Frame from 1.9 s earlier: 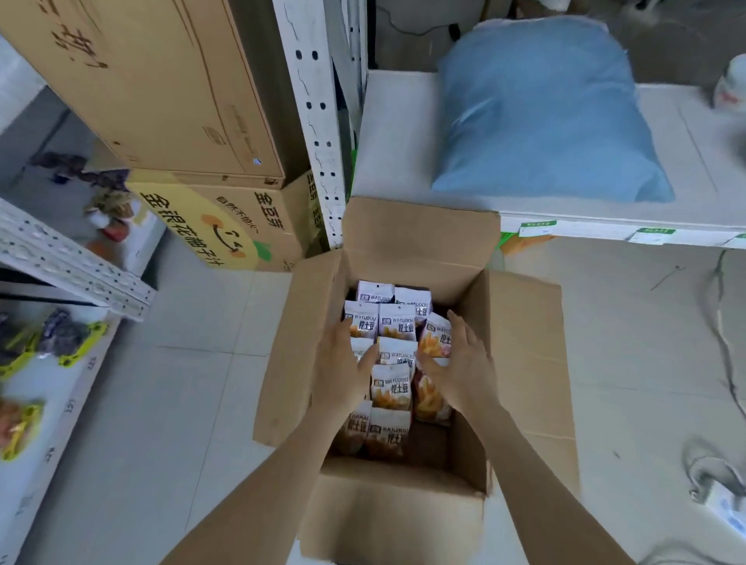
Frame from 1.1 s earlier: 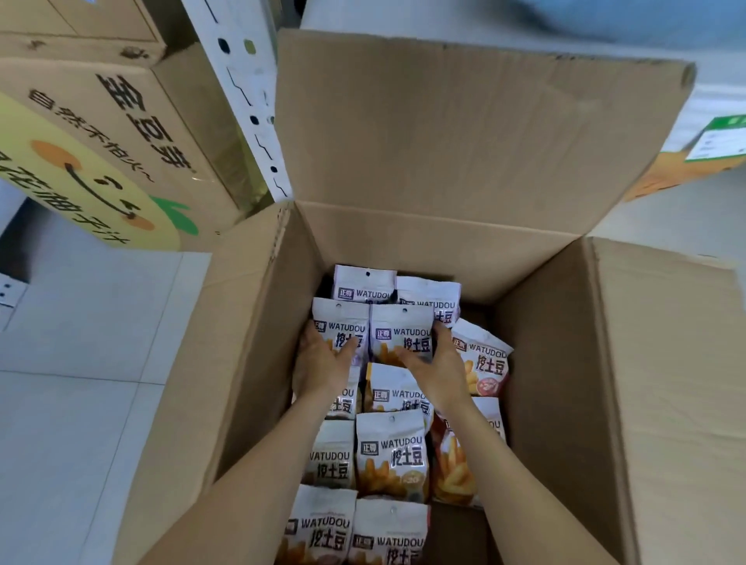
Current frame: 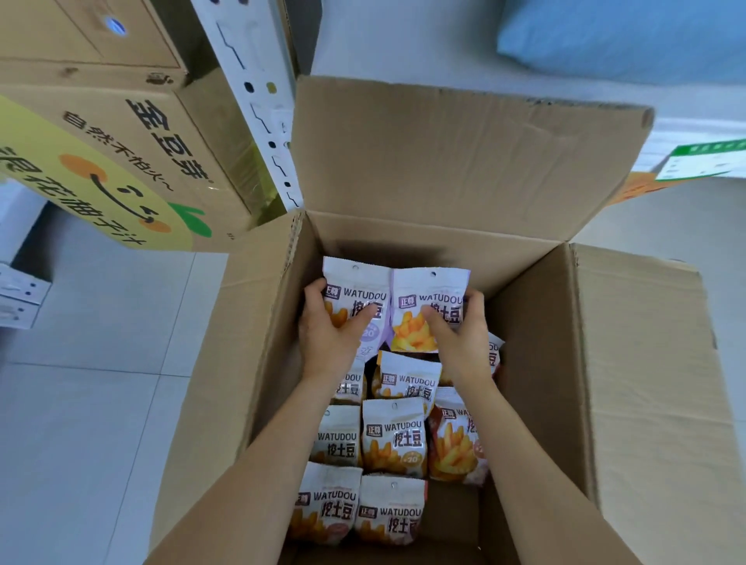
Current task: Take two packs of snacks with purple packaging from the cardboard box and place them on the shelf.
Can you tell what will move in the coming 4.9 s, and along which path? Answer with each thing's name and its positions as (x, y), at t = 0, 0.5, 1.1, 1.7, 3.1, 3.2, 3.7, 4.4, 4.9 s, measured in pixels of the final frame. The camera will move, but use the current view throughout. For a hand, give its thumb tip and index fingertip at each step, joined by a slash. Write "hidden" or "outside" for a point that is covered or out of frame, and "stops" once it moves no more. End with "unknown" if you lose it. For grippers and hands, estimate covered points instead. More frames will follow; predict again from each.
purple Watudou snack pack: (354, 304) (321, 308) hidden hidden hidden hidden hidden hidden hidden
purple Watudou snack pack: (427, 309) (486, 297) hidden hidden hidden hidden hidden hidden hidden
left hand: (371, 310)/(336, 285) (368, 337)/(291, 260) unknown
right hand: (428, 309)/(446, 298) (455, 341)/(510, 259) unknown

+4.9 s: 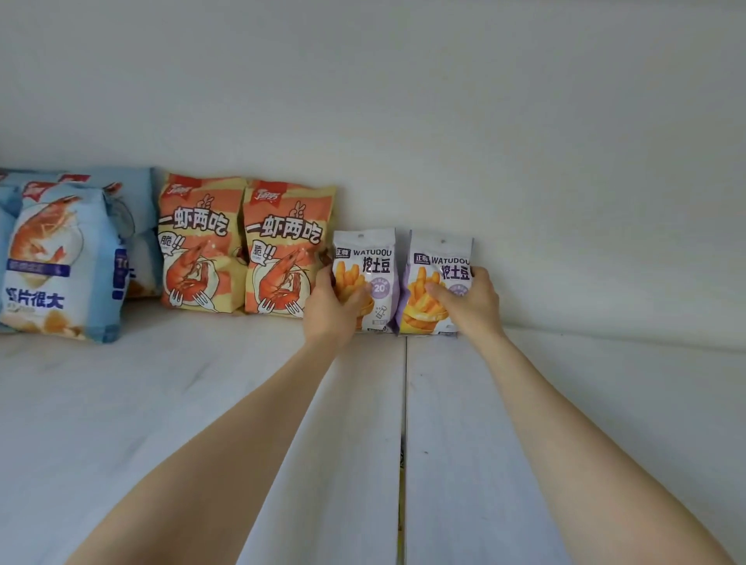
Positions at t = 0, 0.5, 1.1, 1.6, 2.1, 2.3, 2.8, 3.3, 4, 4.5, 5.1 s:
left hand: (368, 285)/(345, 273) (373, 294)/(329, 264) (371, 309)/(329, 265) (383, 327)/(342, 277) (403, 427)/(368, 323) outside/(380, 479) unknown
right hand: (428, 284)/(457, 272) (429, 288)/(474, 267) (413, 309)/(459, 270) (435, 316)/(472, 262) (522, 452)/(569, 346) outside/(711, 523) unknown

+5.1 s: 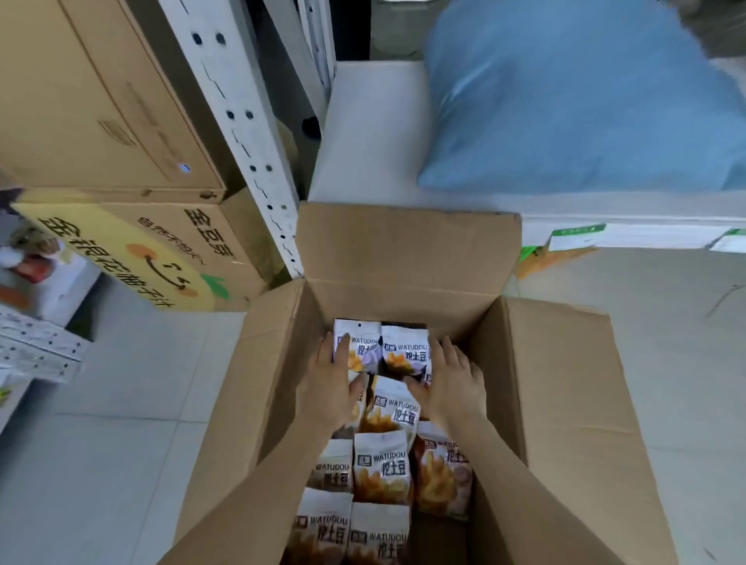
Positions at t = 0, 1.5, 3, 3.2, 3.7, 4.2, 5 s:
left hand: (363, 368)/(346, 332) (346, 351)/(323, 341) unknown
right hand: (406, 371)/(435, 332) (408, 352)/(429, 334) unknown

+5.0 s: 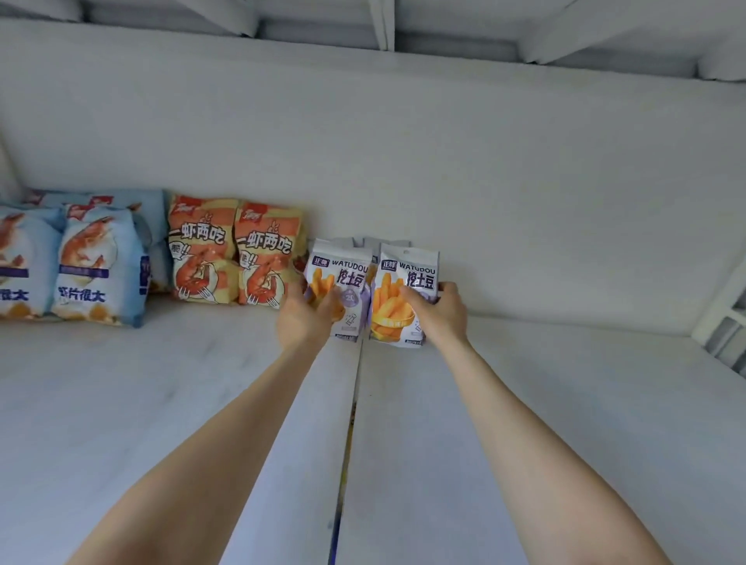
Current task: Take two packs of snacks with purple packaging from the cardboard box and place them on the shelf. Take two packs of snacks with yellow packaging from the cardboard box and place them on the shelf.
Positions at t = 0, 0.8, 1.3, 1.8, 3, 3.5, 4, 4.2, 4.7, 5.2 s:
purple Watudou snack pack: (338, 291) (329, 297) (328, 298) (334, 313) (334, 313) hidden hidden hidden hidden hidden
purple Watudou snack pack: (403, 295) (387, 301) (384, 300) (386, 303) (386, 303) hidden hidden hidden hidden hidden
left hand: (337, 285)/(315, 290) (329, 291)/(300, 289) (320, 307)/(286, 291) (308, 371)/(289, 322) unknown
right hand: (404, 286)/(425, 292) (384, 288)/(406, 295) (383, 306)/(417, 282) (382, 369)/(427, 329) unknown

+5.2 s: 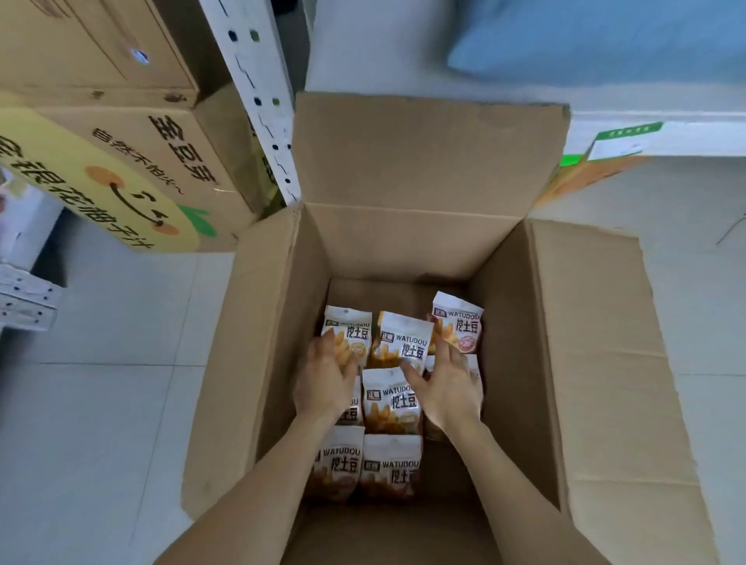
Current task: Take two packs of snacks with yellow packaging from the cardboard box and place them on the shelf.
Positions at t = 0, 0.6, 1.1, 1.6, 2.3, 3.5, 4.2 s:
yellow Watudou snack pack: (347, 333) (347, 336) (350, 333) (348, 317) (201, 297) hidden hidden
yellow Watudou snack pack: (402, 341) (396, 338) (401, 336) (414, 316) (541, 290) hidden hidden
left hand: (355, 351)/(332, 330) (359, 349)/(330, 337) (361, 344)/(325, 321) (361, 328)/(326, 307) (258, 346)/(133, 257) unknown
right hand: (404, 359)/(439, 332) (391, 353)/(417, 337) (393, 350)/(422, 329) (411, 331)/(441, 306) (516, 353)/(626, 230) unknown

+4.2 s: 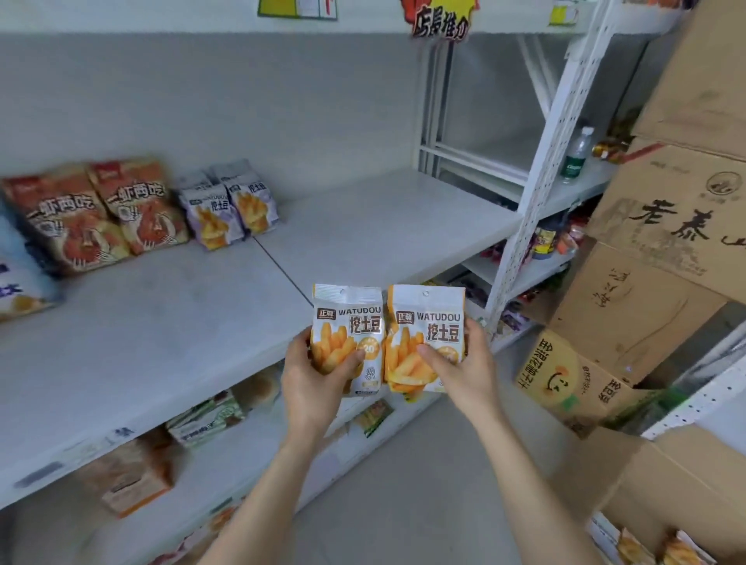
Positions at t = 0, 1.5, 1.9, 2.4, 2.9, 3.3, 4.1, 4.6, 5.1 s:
yellow Watudou snack pack: (347, 339) (294, 179) (282, 180) stops
yellow Watudou snack pack: (424, 338) (327, 169) (313, 173) stops
left hand: (358, 351)/(320, 329) (304, 181)/(278, 179) (290, 183)/(268, 180) (298, 187)/(258, 178) (295, 195)/(260, 180) (296, 190)/(255, 178) (324, 204)/(299, 185) (371, 237)/(351, 212) (464, 336)/(451, 303)
right hand: (420, 348)/(446, 324) (325, 173)/(332, 159) (312, 176)/(318, 167) (311, 182)/(321, 163) (310, 187)/(323, 160) (312, 186)/(327, 158) (341, 190)/(340, 161) (394, 220)/(400, 190) (498, 331)/(518, 296)

